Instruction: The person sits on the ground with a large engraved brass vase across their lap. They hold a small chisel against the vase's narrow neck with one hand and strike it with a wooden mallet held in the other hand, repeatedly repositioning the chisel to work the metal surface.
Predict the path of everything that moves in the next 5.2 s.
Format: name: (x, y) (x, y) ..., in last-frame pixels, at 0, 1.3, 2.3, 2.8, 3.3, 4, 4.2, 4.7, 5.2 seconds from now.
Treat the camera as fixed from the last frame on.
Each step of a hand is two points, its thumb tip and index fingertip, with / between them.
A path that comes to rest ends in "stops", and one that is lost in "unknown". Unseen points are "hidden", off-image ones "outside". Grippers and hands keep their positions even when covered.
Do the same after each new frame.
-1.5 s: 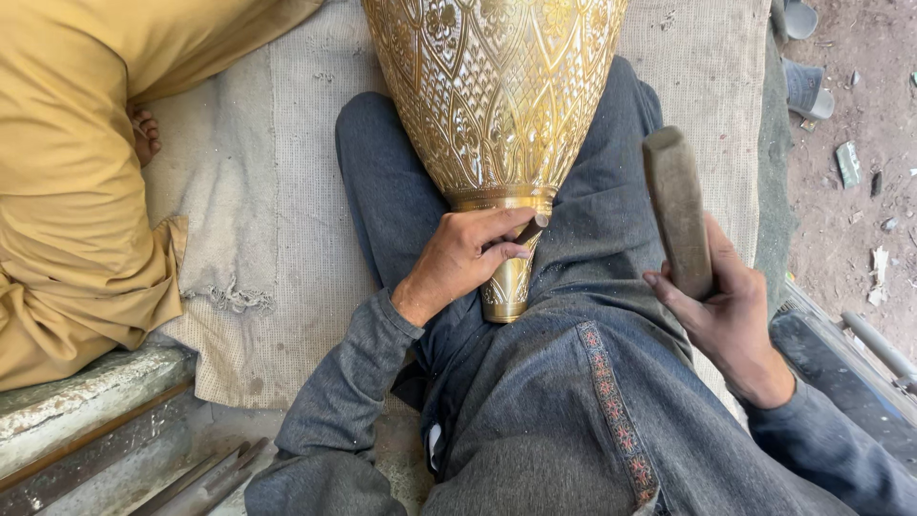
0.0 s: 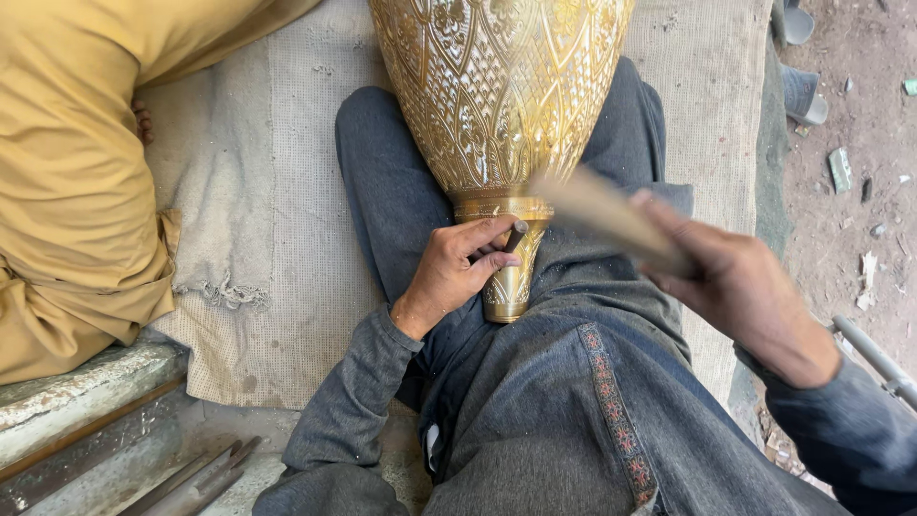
wooden stick mallet: (642, 234) (641, 240) (645, 266) (651, 263) (650, 262) (666, 261) (670, 264) (675, 255) (683, 240)
small metal chisel: (513, 239) (488, 232) (521, 238) (523, 236) (520, 242) (512, 247) (510, 251) (504, 253) (488, 250)
left hand: (516, 262)/(518, 221) (505, 249)/(498, 212) (526, 256)/(531, 214) (526, 257)/(530, 214) (521, 260)/(526, 221) (518, 265)/(519, 222) (517, 266)/(516, 221) (515, 267)/(508, 227) (499, 263)/(483, 230)
right hand: (645, 279)/(655, 192) (635, 290)/(647, 196) (643, 299)/(649, 238) (646, 299)/(650, 234) (643, 299)/(646, 229) (650, 298)/(627, 223) (648, 290)/(634, 209) (634, 277)/(610, 208) (632, 277)/(589, 207)

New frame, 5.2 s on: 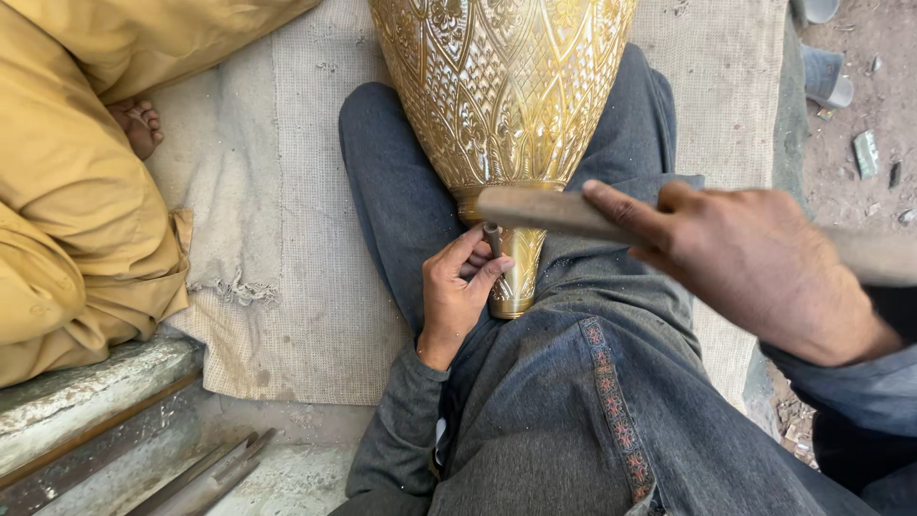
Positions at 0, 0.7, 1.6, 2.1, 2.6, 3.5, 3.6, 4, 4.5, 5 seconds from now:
wooden stick mallet: (695, 232) (629, 207) (634, 209) (633, 209) (640, 213) (683, 258) (669, 247) (674, 240) (641, 245) (635, 248)
small metal chisel: (496, 244) (478, 244) (489, 237) (493, 238) (497, 241) (508, 246) (509, 247) (521, 245) (451, 236) (479, 258)
left hand: (507, 256)/(490, 224) (497, 250)/(472, 223) (508, 252)/(487, 220) (511, 252)/(493, 220) (514, 254)/(494, 218) (523, 261)/(509, 220) (524, 263)/(511, 221) (531, 265)/(524, 224) (473, 242)/(447, 216) (497, 264)/(471, 241)
right hand: (642, 270)/(598, 200) (621, 233)/(578, 173) (615, 255)/(586, 186) (624, 262)/(603, 192) (635, 257)/(623, 185) (648, 283)/(632, 216) (650, 287)/(638, 210) (671, 295)/(693, 209) (629, 283)/(649, 198) (619, 272)/(606, 198)

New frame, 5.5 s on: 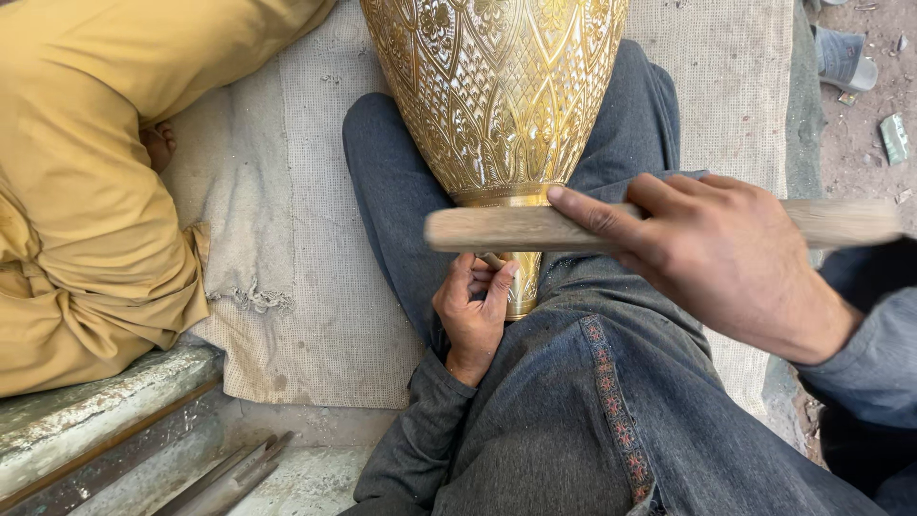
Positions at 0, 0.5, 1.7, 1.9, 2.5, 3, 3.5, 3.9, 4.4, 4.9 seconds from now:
wooden stick mallet: (659, 226) (678, 240) (677, 224) (667, 213) (692, 226) (694, 211) (707, 235) (665, 235) (689, 296) (670, 298)
small metal chisel: (494, 262) (537, 252) (496, 252) (505, 253) (489, 265) (492, 269) (508, 252) (535, 243) (559, 261) (561, 256)
left hand: (512, 266)/(485, 244) (538, 273)/(542, 231) (518, 264)/(499, 235) (521, 264)/(505, 234) (509, 268)/(487, 254) (510, 267)/(479, 251) (525, 262)/(506, 228) (542, 268)/(538, 222) (547, 281)/(572, 244) (550, 282)/(577, 248)
right hand: (619, 258)/(573, 196) (669, 282)/(677, 202) (643, 260)/(603, 187) (642, 253)/(606, 171) (603, 254)/(556, 197) (610, 251)/(547, 194) (654, 270)/(621, 210) (659, 284)/(665, 197) (675, 330)/(684, 255) (656, 336)/(672, 272)

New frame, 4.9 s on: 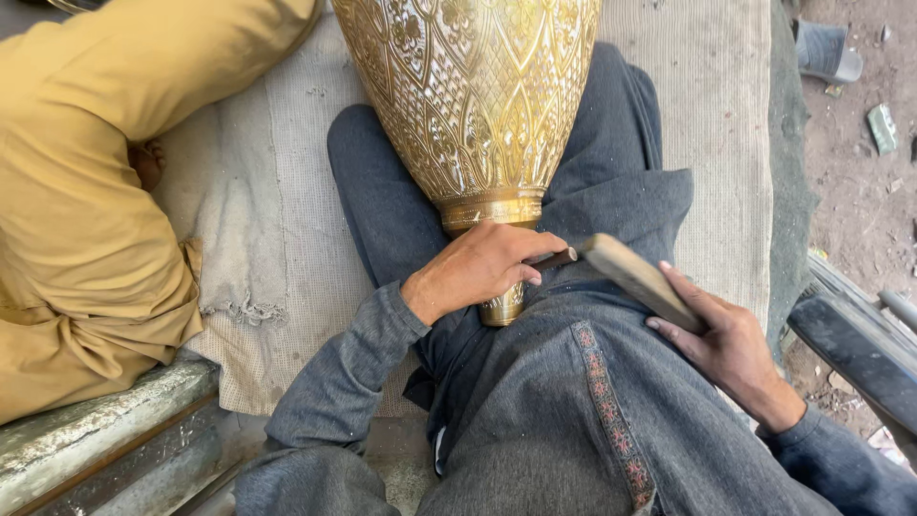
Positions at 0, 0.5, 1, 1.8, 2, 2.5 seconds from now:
wooden stick mallet: (666, 297) (687, 273) (701, 239) (660, 230) (660, 247) (664, 266)
small metal chisel: (553, 259) (554, 261) (538, 251) (525, 251) (538, 255) (543, 259)
left hand: (543, 286)/(569, 250) (541, 281)/(569, 246) (535, 274)/(547, 232) (530, 274)/(528, 231) (534, 275)/(542, 234) (537, 283)/(557, 245)
right hand: (654, 335)/(667, 271) (662, 312)/(680, 253) (656, 299)/(671, 226) (661, 274)/(680, 249) (674, 287)/(685, 253) (669, 304)/(688, 286)

